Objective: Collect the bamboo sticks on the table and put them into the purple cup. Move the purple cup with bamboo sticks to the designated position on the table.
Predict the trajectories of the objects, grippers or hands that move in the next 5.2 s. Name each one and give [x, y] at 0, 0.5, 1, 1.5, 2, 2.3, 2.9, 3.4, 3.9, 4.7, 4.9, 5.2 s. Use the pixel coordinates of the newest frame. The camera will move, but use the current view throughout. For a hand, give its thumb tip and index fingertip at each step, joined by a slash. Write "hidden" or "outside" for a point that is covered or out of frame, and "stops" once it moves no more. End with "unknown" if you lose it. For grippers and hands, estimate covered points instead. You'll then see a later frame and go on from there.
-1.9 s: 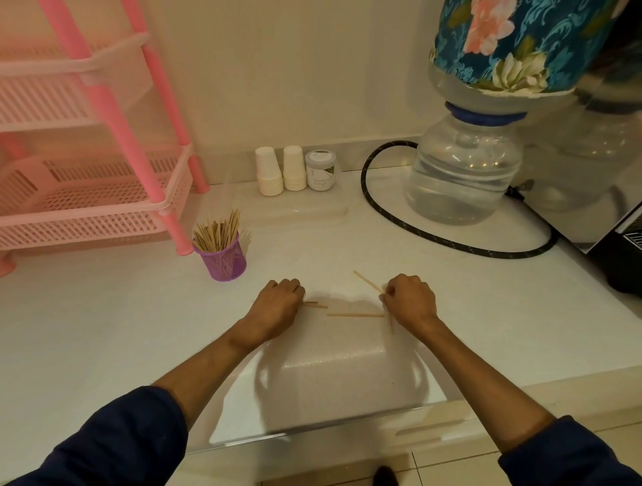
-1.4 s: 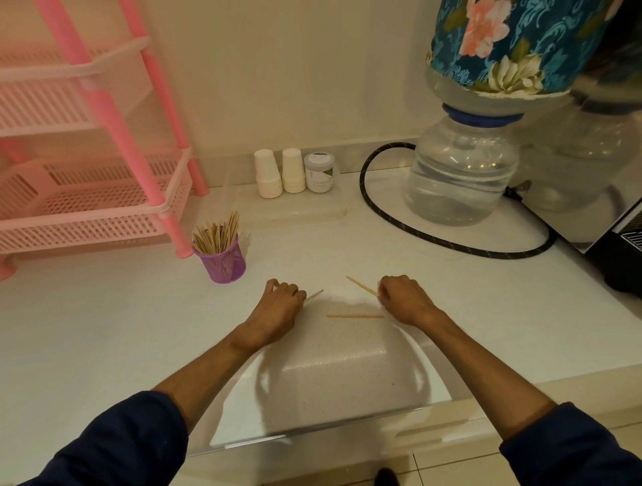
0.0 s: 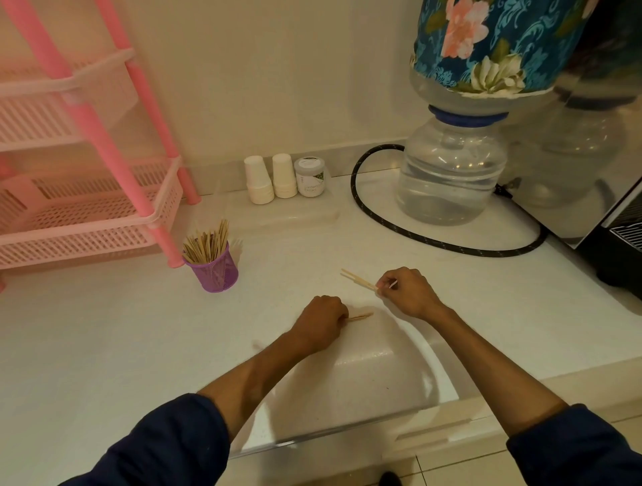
purple mesh cup: [214, 269] [214, 269] [214, 269] [214, 269] [214, 269] [214, 269] [214, 269] [214, 269] [211, 266] [233, 256] [244, 248] [259, 245]
small bunch of bamboo sticks: [370, 287] [367, 280] [349, 266] [285, 229] [220, 202] [211, 213] [210, 241] hidden hidden hidden hidden hidden
bamboo stick: [320, 315] [318, 312] [267, 268] [210, 218] [185, 210] [191, 220] [196, 235] hidden hidden hidden hidden hidden
bamboo stick: [350, 319] [349, 317] [339, 308] [211, 217] [190, 210] [194, 222] [199, 237] hidden hidden hidden hidden hidden
left hand: [340, 312]/[343, 315] [337, 316]/[343, 311] [329, 304]/[328, 308] [206, 217]/[213, 217] [183, 209]/[189, 204] [190, 218]/[196, 215] [193, 225]/[197, 228] [200, 233]/[197, 229] [177, 225]/[192, 224] [165, 249]/[174, 252] [207, 299]/[189, 286] [210, 302]/[194, 289]
right hand: [381, 290]/[379, 290] [377, 284]/[376, 283] [352, 269]/[348, 261] [283, 218]/[284, 214] [215, 207]/[216, 204] [209, 216]/[208, 215] [205, 227]/[208, 228] [232, 246]/[239, 219] [187, 275]/[217, 243] [212, 260]/[239, 233] [225, 251]/[253, 225] [241, 252]/[269, 224]

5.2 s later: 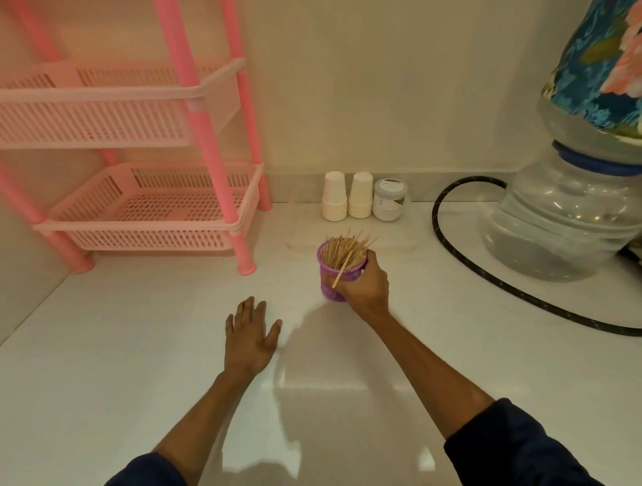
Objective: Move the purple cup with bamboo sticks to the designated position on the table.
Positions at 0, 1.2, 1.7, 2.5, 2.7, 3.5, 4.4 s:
purple mesh cup: [341, 273] [348, 296] [353, 298] [369, 268] [363, 282] [364, 289] [358, 279]
left hand: [277, 320]/[262, 302] [319, 253]/[328, 246] [347, 273]/[349, 245] [288, 328]/[270, 301] stops
right hand: [322, 278]/[352, 250] [329, 296]/[359, 269] [332, 296]/[359, 270] [348, 275]/[382, 249] [344, 284]/[375, 258] [348, 298]/[373, 267] [335, 294]/[364, 265]

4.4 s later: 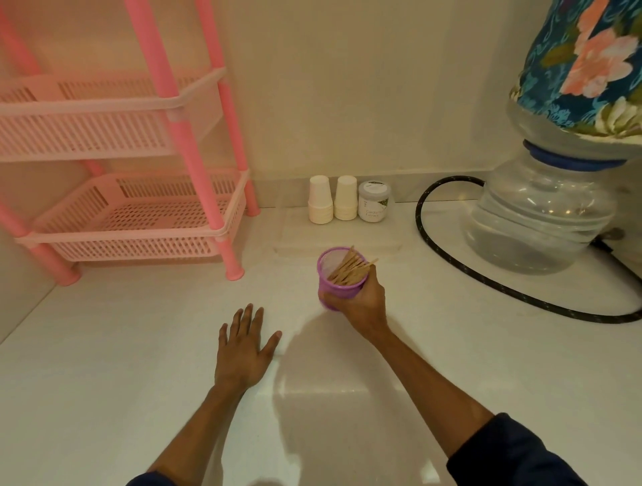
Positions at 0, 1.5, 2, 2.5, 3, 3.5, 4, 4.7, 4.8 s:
purple mesh cup: [341, 279] [344, 274] [339, 292] [335, 277] [349, 277] [357, 269] [355, 281] [359, 259] [359, 269]
right hand: [319, 294]/[347, 265] [324, 291]/[353, 261] [323, 312]/[350, 276] [315, 291]/[342, 261] [328, 293]/[357, 262] [331, 286]/[362, 257] [334, 299]/[364, 269] [337, 277]/[369, 246] [338, 287]/[366, 254]

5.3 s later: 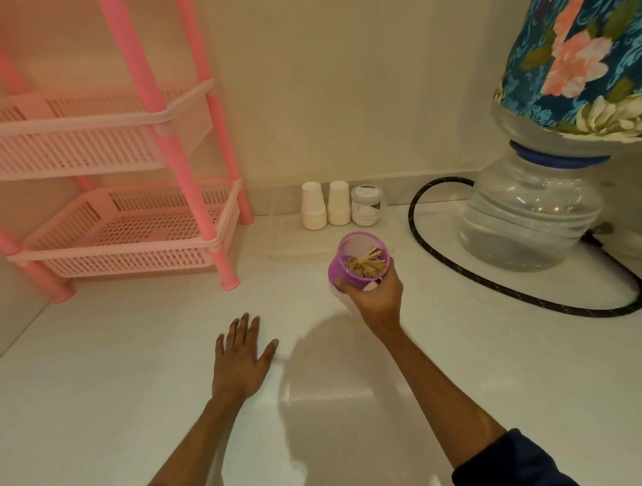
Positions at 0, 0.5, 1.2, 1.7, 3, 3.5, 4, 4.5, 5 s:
purple mesh cup: [358, 263] [347, 291] [341, 275] [345, 278] [346, 294] [345, 284] [340, 250] [342, 232] [329, 210]
left hand: [271, 340]/[253, 316] [271, 340]/[253, 316] [271, 340]/[254, 317] [270, 341]/[252, 317] [271, 340]/[253, 317] [271, 341]/[253, 317] [271, 341]/[254, 318] [272, 340]/[255, 316] [281, 308]/[270, 296]
right hand: [335, 283]/[368, 252] [331, 313]/[356, 273] [316, 290]/[349, 265] [326, 292]/[352, 260] [329, 306]/[367, 277] [323, 295]/[360, 276] [328, 264]/[355, 234] [339, 243]/[353, 214] [323, 218]/[339, 192]

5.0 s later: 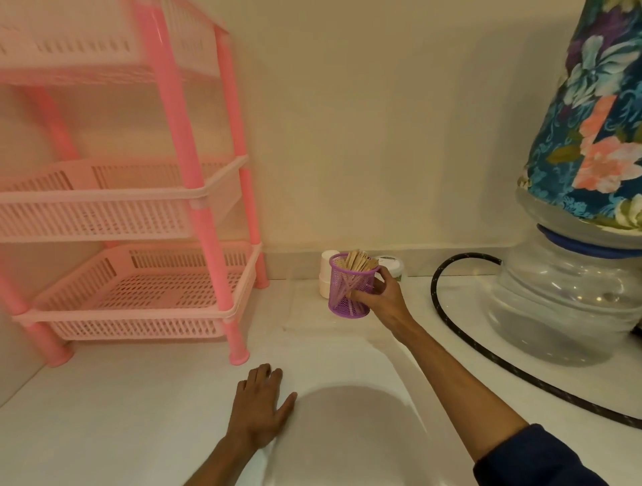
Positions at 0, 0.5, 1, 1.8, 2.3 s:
purple mesh cup: [352, 286] [323, 288] [308, 295] [305, 278] [304, 276]
left hand: [295, 394]/[282, 377] [297, 367]/[280, 351] [296, 372]/[280, 351] [297, 377]/[282, 352] [295, 379]/[280, 353]
right hand: [346, 294]/[362, 267] [311, 299]/[333, 275] [296, 306]/[314, 284] [298, 287]/[316, 273] [302, 280]/[311, 274]

